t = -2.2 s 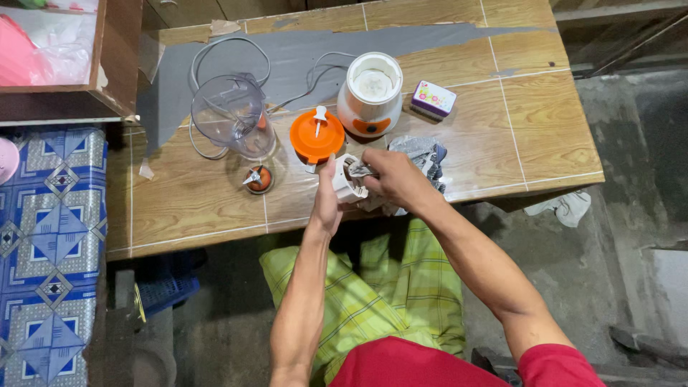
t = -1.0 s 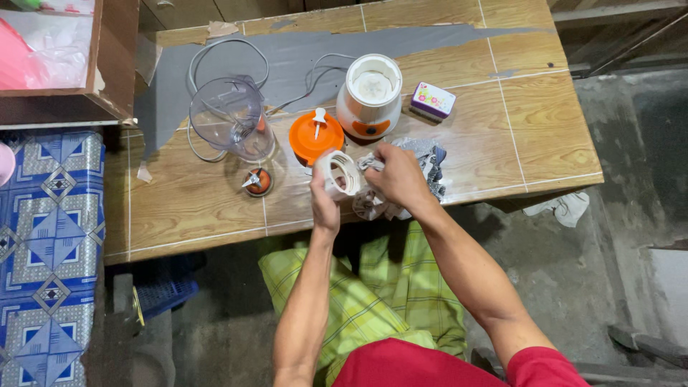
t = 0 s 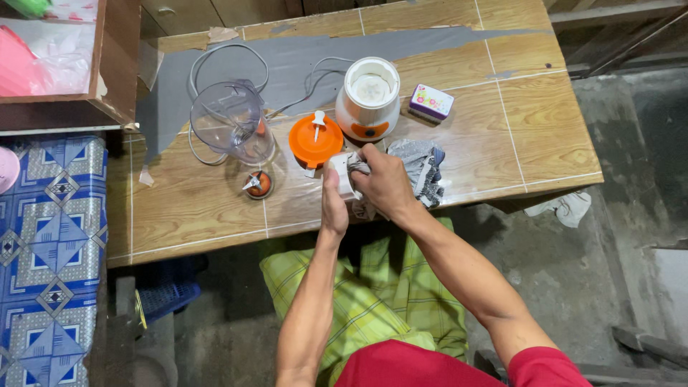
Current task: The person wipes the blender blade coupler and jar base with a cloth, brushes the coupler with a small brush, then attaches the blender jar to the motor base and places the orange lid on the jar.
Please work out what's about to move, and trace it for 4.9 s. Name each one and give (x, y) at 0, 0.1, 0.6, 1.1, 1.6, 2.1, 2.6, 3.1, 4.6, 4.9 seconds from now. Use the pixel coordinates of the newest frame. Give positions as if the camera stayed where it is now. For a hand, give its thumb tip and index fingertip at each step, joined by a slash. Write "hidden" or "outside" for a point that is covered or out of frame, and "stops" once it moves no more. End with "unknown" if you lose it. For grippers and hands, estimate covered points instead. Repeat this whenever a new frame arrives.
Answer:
whitish-grey wiping cloth: (360, 170) (358, 170) (365, 158) (360, 176) (360, 172) (358, 174) (363, 172) (364, 175) (380, 166) (365, 174)
left hand: (330, 172)/(347, 156) (328, 171)/(350, 158) (316, 170)/(355, 169) (325, 170)/(352, 164) (335, 162)/(340, 153) (327, 167)/(338, 157) (327, 173)/(346, 158) (339, 181)/(342, 158) (313, 169)/(349, 161) (324, 170)/(341, 153)
right hand: (354, 172)/(362, 156) (354, 174)/(362, 161) (367, 161)/(368, 145) (356, 184)/(363, 166) (353, 174)/(362, 165) (357, 184)/(357, 173) (358, 177)/(363, 162) (355, 179)/(365, 172) (386, 163)/(386, 148) (368, 181)/(364, 160)

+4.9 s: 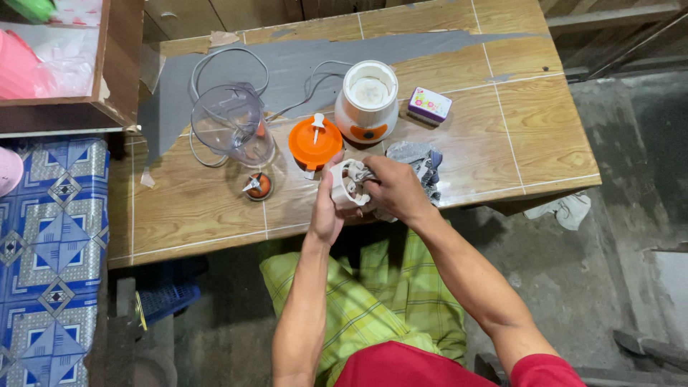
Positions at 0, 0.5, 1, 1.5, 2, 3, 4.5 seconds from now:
white plastic jar base ring: (348, 184) (351, 189) (343, 183) (343, 191) (345, 191) (329, 172) (340, 178)
whitish-grey wiping cloth: (364, 176) (360, 186) (381, 169) (348, 183) (350, 191) (347, 180) (421, 147)
left hand: (324, 172)/(341, 155) (333, 167)/(365, 177) (314, 167)/(347, 159) (311, 169)/(349, 166) (328, 170)/(357, 176) (307, 167)/(326, 147) (323, 183)/(334, 167)
right hand: (367, 183)/(364, 162) (360, 189)/(358, 172) (386, 167)/(385, 149) (354, 187)/(351, 169) (354, 187)/(351, 177) (344, 213)/(336, 193) (386, 183)/(391, 156)

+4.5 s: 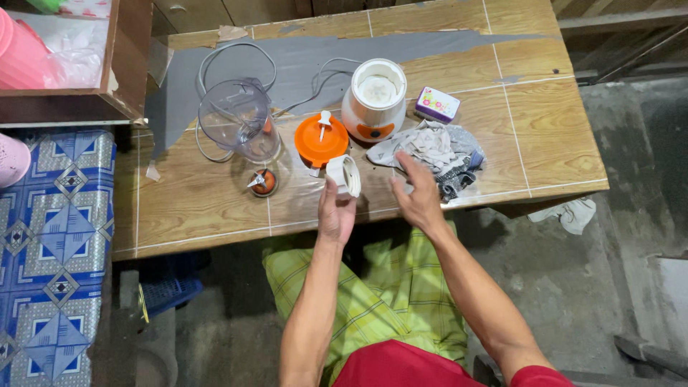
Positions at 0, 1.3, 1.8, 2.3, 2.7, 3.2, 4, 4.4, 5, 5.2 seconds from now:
white plastic jar base ring: (344, 176) (362, 178) (361, 181) (361, 179) (373, 179) (364, 183) stops
orange blade coupler with metal blades: (263, 182) (263, 182) (263, 182) (263, 183) (263, 182) (269, 186) (325, 185) (346, 180) (354, 182) (372, 183)
left hand: (327, 181)/(338, 165) (360, 192)/(340, 156) (356, 209)/(329, 181) (286, 183)/(237, 174) (282, 181)/(250, 174) (286, 185)/(257, 176) (338, 193)/(318, 175) (359, 190)/(337, 170) (362, 197)/(338, 167) (380, 202)/(355, 162)
right hand: (390, 183)/(396, 155) (356, 196)/(370, 157) (354, 203)/(371, 159) (359, 195)/(370, 158) (391, 185)/(369, 164) (362, 205)/(376, 162) (353, 203)/(372, 156) (356, 203)/(375, 155) (372, 191)/(367, 165) (386, 187)/(368, 169)

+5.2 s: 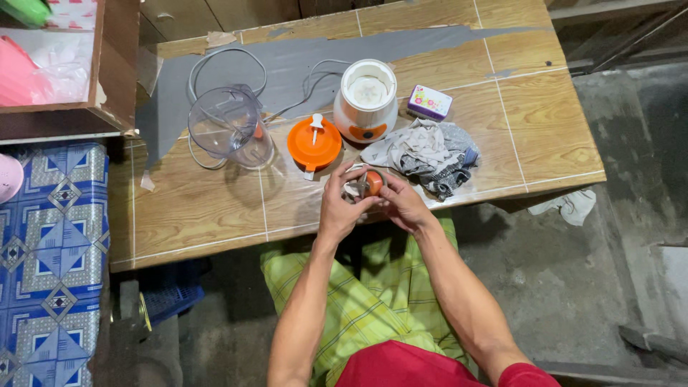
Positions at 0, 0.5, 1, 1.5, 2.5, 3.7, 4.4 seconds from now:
orange blade coupler with metal blades: (368, 184) (407, 170) (408, 173) (382, 185) (367, 189) stops
left hand: (378, 202)/(351, 163) (374, 202)/(351, 160) (321, 176)/(350, 166) (337, 185)/(354, 169) (345, 199)/(353, 163) (344, 187)/(366, 174) (352, 195)/(366, 170)
right hand: (382, 187)/(364, 169) (426, 176)/(409, 150) (418, 188)/(417, 155) (375, 210)/(390, 166) (367, 216)/(366, 174) (371, 201)/(369, 174) (371, 197)/(373, 173)

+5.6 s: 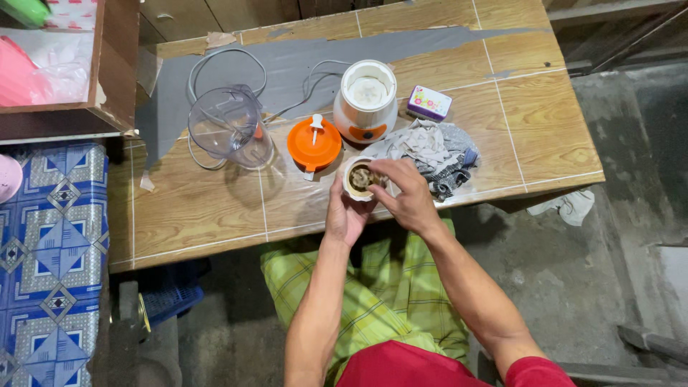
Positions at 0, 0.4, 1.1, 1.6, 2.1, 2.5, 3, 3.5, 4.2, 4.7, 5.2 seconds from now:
white plastic jar base ring: (361, 178) (368, 181) (361, 185) (360, 180) (367, 170) (370, 167) (366, 169) (364, 168) (370, 166) (347, 169) (348, 173)
orange blade coupler with metal blades: (362, 178) (368, 180) (361, 185) (360, 181) (358, 171) (367, 167) (361, 169) (360, 168) (358, 168) (350, 168) (352, 172)
left hand: (336, 175)/(359, 166) (345, 181)/(362, 172) (352, 196)/(343, 181) (333, 179)/(358, 172) (374, 195)/(345, 155) (384, 197)/(348, 147) (382, 194)/(348, 144) (383, 192)/(347, 144) (380, 192)/(351, 145) (323, 167)/(351, 154) (328, 170)/(352, 159)
right hand: (373, 191)/(376, 163) (371, 190)/(374, 159) (367, 194)/(368, 166) (371, 185)/(370, 154) (372, 180)/(372, 157) (376, 178)/(368, 157) (371, 184)/(365, 152) (374, 184)/(366, 150) (370, 177)/(368, 155) (354, 185)/(356, 157) (353, 190)/(351, 169)

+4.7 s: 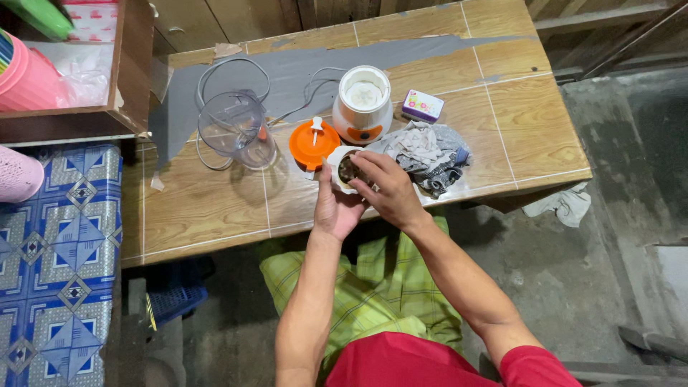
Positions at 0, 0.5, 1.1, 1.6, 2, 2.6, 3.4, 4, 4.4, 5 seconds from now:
white plastic jar base ring: (346, 170) (348, 174) (349, 176) (361, 171) (374, 178) (370, 176) (354, 170) (348, 169) (354, 166) (353, 164)
orange blade coupler with metal blades: (349, 169) (351, 173) (351, 173) (351, 173) (372, 177) (367, 176) (344, 171) (344, 177) (352, 177) (352, 175)
whitish-grey wiping cloth: (415, 145) (415, 145) (415, 145) (415, 145) (415, 145) (415, 145) (415, 145) (407, 144) (380, 172) (377, 168)
left hand: (323, 168)/(350, 157) (328, 171)/(351, 161) (339, 174)/(356, 165) (360, 186)/(352, 163) (395, 193)/(356, 157) (392, 192)/(353, 155) (368, 185)/(332, 153) (372, 195)/(326, 156) (375, 190)/(339, 159) (374, 184)/(338, 166)
right hand: (353, 184)/(354, 158) (352, 189)/(350, 169) (355, 186)/(359, 167) (362, 191)/(364, 169) (377, 181)/(370, 166) (375, 181)/(364, 170) (387, 169)/(382, 172) (436, 137)/(436, 134) (383, 189)/(379, 175) (376, 191)/(370, 179)

